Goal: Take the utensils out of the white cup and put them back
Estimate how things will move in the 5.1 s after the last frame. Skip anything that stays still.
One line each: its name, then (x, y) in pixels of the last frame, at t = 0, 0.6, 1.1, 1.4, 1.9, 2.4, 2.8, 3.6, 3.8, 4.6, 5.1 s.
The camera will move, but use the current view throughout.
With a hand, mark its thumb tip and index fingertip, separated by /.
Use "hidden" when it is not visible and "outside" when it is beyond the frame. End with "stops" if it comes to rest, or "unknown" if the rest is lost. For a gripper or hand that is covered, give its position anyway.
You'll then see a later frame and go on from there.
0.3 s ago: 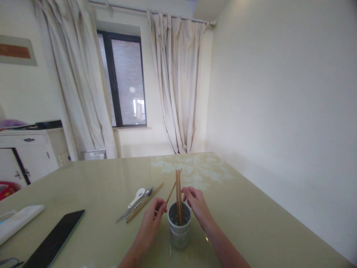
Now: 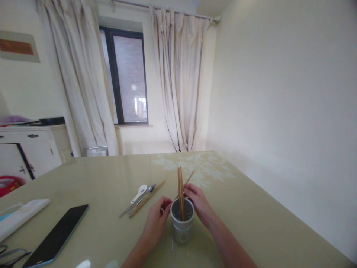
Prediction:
wooden chopstick: (180, 192) (199, 186) (183, 194) hidden hidden hidden hidden hidden hidden hidden hidden
wooden chopstick: (148, 199) (148, 199) (153, 196) (178, 195) (213, 177) (190, 187) (184, 191) (183, 195) hidden hidden hidden
wooden chopstick: (147, 199) (147, 199) (147, 199) (147, 199) (147, 199) (147, 199) (147, 199) (147, 199) (153, 192) (165, 196) (202, 177)
left hand: (175, 203)/(174, 208) (142, 203)/(143, 204) (148, 202)/(148, 206) (170, 201)/(169, 208) (171, 200)/(178, 198) (178, 201)/(185, 198) (179, 201)/(184, 198) (171, 198)/(177, 197) (153, 196)/(156, 198) (162, 200)/(163, 204) (165, 194)/(166, 192)
right hand: (181, 189)/(181, 191) (206, 174)/(203, 173) (187, 183)/(184, 188) (181, 189)/(178, 195) (219, 171)/(213, 169) (190, 180)/(185, 179) (185, 184)/(180, 188) (187, 184)/(183, 193) (189, 182)/(183, 192) (178, 190)/(180, 203) (206, 175)/(203, 174)

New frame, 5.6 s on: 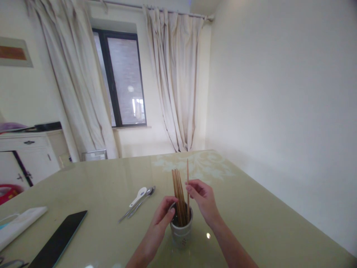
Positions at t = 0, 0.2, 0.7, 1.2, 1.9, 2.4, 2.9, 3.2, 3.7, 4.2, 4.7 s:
small round metal spoon: (138, 203) (138, 203) (138, 203) (138, 203) (147, 203) (155, 190) (177, 195) (188, 195) (172, 195) stops
long metal spoon: (142, 202) (142, 202) (142, 202) (142, 202) (142, 202) (142, 202) (142, 202) (154, 199) (151, 188) (195, 193) (173, 206)
white ceramic spoon: (138, 197) (138, 197) (138, 197) (138, 197) (138, 197) (138, 197) (138, 197) (138, 197) (138, 197) (138, 197) (144, 202)
left hand: (176, 207)/(179, 203) (176, 207)/(179, 202) (167, 200)/(173, 201) (139, 204)/(140, 203) (142, 204)/(143, 207) (154, 196)/(156, 195) (170, 209)/(175, 204) (148, 200)/(151, 195) (150, 195)/(152, 194) (143, 198)/(146, 189) (140, 201)/(143, 204)
right hand: (187, 185)/(186, 186) (182, 189)/(182, 195) (179, 194)/(181, 197) (187, 187)/(183, 192) (189, 185)/(185, 190) (194, 189)/(189, 186) (191, 189)/(187, 191) (198, 179)/(196, 181) (184, 189)/(183, 190) (206, 179)/(200, 184) (191, 184)/(189, 189)

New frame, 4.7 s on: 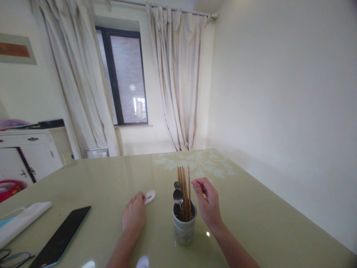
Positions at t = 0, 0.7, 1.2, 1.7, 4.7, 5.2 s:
white utensil cup: (185, 226) (185, 226) (186, 222) (181, 207) (227, 185) (227, 185)
white ceramic spoon: (147, 198) (194, 199) (229, 176) stops
left hand: (143, 198)/(145, 201) (171, 211)/(171, 195) (194, 240)/(186, 201) (184, 223)/(182, 198) (180, 218)/(184, 219) (178, 216)/(184, 214)
right hand: (194, 182)/(191, 186) (205, 183)/(196, 183) (194, 189)/(189, 189) (176, 215)/(183, 181) unknown

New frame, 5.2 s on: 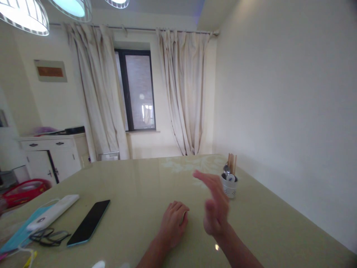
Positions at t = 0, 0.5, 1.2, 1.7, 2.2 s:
white utensil cup: (230, 187) (230, 187) (230, 187) (228, 186) (192, 199)
left hand: (184, 213)/(190, 212) (184, 221)/(190, 211) (189, 226)/(194, 224) (179, 204)/(179, 208) (173, 192)/(175, 191)
right hand: (195, 195)/(191, 178) (173, 218)/(169, 208) (179, 213)/(173, 206) (221, 177)/(243, 174) (186, 205)/(190, 186)

